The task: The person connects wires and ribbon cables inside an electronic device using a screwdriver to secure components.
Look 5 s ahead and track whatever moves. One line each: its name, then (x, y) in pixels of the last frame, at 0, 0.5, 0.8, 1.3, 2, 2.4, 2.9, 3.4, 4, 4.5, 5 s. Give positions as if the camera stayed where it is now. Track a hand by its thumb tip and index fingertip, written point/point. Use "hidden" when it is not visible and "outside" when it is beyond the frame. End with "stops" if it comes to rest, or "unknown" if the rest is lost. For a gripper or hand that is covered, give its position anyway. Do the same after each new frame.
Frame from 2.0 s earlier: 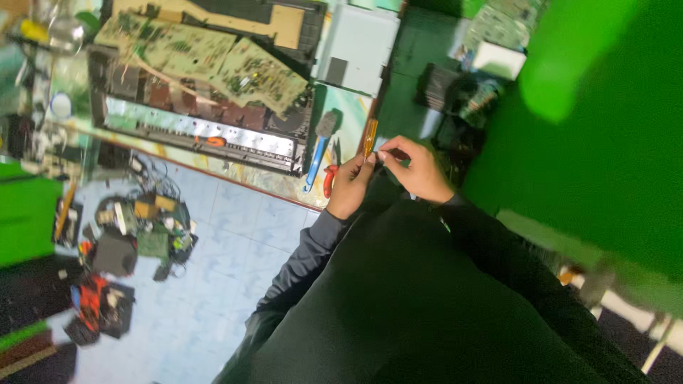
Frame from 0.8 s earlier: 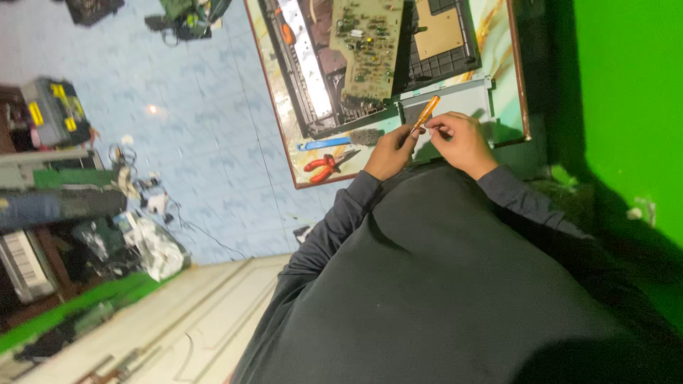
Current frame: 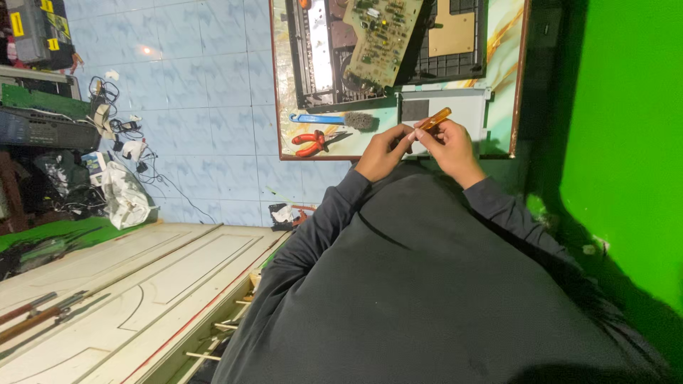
orange-handled screwdriver: (428, 124) (400, 105) (349, 58) outside outside outside outside outside outside outside outside
left hand: (413, 136)/(415, 136) (369, 118)/(373, 118) (302, 69)/(307, 67) outside outside outside outside outside outside outside outside
right hand: (419, 132)/(417, 126) (381, 111)/(380, 110) (320, 66)/(320, 63) outside outside outside outside outside outside outside outside

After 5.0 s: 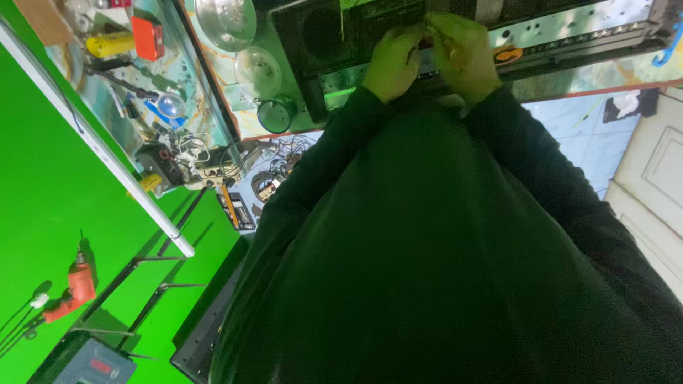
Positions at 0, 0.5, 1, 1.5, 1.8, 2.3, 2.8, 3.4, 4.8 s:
orange-handled screwdriver: (454, 48) (438, 55) (435, 62) (441, 52) (442, 47) (441, 36) (429, 29) hidden hidden
left hand: (416, 49)/(427, 26) (410, 48)/(425, 18) (407, 52)/(418, 17) (408, 56)/(418, 21) (408, 56)/(415, 19) (407, 58)/(413, 23) (432, 30)/outside (430, 20)/(434, 1) (434, 21)/(433, 5)
right hand: (436, 35)/(429, 18) (429, 38)/(426, 20) (425, 40)/(422, 17) (428, 38)/(426, 23) (425, 31)/(422, 20) (428, 22)/(424, 12) (420, 32)/(420, 16) (439, 19)/(444, 2) (440, 23)/(443, 8)

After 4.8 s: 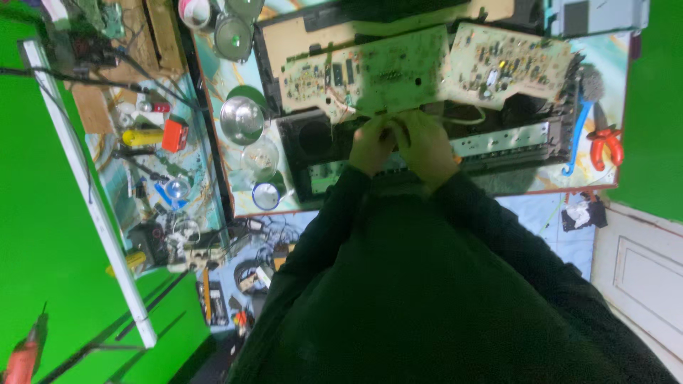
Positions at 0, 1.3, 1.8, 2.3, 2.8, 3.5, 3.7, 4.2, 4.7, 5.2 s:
left hand: (394, 129)/(394, 119) (393, 139)/(392, 114) (393, 138)/(394, 119) (388, 128)/(386, 112) (384, 122)/(385, 106) (390, 123)/(387, 101) (380, 117)/(377, 102) (398, 131)/(391, 113) (389, 148)/(389, 125) (390, 150)/(385, 125)
right hand: (393, 128)/(395, 120) (390, 133)/(391, 117) (398, 137)/(395, 118) (395, 119)/(399, 103) (394, 117)/(390, 102) (391, 117)/(387, 108) (387, 114)/(389, 100) (397, 129)/(396, 120) stops

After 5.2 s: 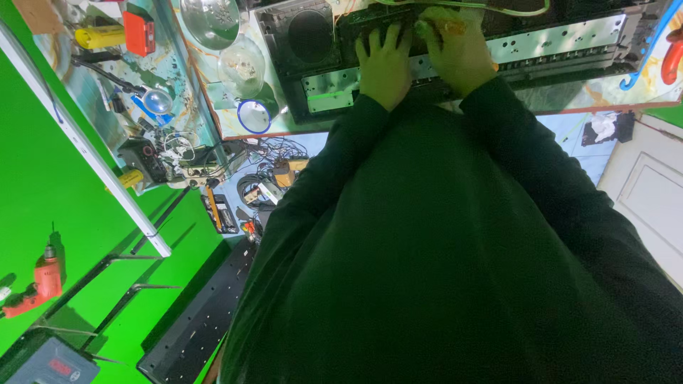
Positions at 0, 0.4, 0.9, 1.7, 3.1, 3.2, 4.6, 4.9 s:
orange-handled screwdriver: (450, 27) (449, 29) (455, 33) (460, 39) (431, 126) (421, 140) outside outside
left hand: (409, 66)/(405, 29) (406, 65)/(401, 26) (402, 49)/(402, 24) (405, 33)/(397, 11) (370, 84)/(394, 78) (377, 78)/(390, 72) outside outside
right hand: (426, 34)/(426, 21) (424, 30)/(424, 19) (429, 34)/(425, 23) (433, 39)/(429, 24) (406, 110)/(401, 103) (415, 127)/(403, 108) outside outside

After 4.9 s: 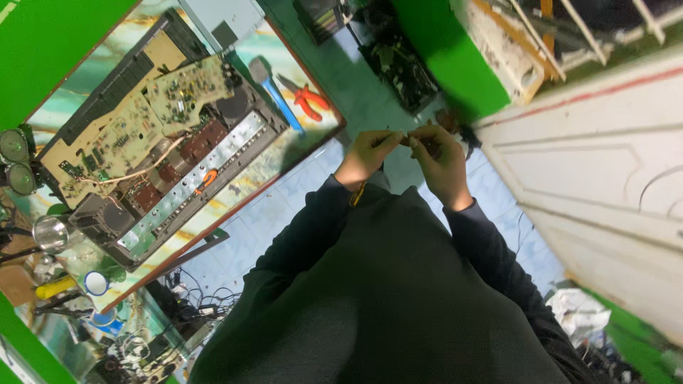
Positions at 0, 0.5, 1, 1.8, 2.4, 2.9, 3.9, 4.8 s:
orange-handled screwdriver: (357, 194) (396, 105) (415, 44) (319, 71) (276, 51) (277, 53) (264, 76) (232, 89)
left hand: (400, 134)/(409, 142) (420, 25)/(427, 41) outside (258, 41)/(279, 40) (223, 55)/(232, 48) (243, 76)/(241, 70) (263, 107)/(256, 107) (245, 122)/(242, 130)
right hand: (411, 142)/(413, 136) (432, 24)/(437, 13) outside (262, 30)/(259, 27) (208, 44)/(207, 46) (227, 54)/(225, 56) (254, 74)/(258, 78) (242, 108)/(243, 112)

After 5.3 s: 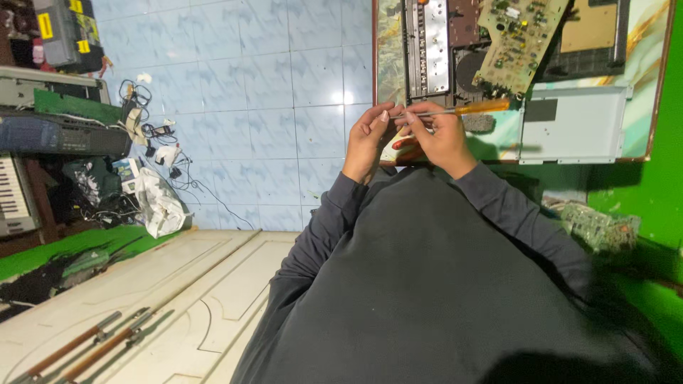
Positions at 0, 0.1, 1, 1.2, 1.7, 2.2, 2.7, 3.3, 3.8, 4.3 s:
orange-handled screwdriver: (457, 110) (456, 109) outside outside outside outside outside outside outside outside
long beige-green circuit board: (519, 38) (519, 38) (519, 38) (519, 38) (519, 38) (519, 38) (519, 38) outside outside outside
left hand: (383, 115)/(393, 105) (386, 110)/(395, 101) outside outside outside outside outside outside outside outside
right hand: (409, 118)/(406, 114) (406, 114)/(402, 109) outside outside outside outside outside outside outside outside

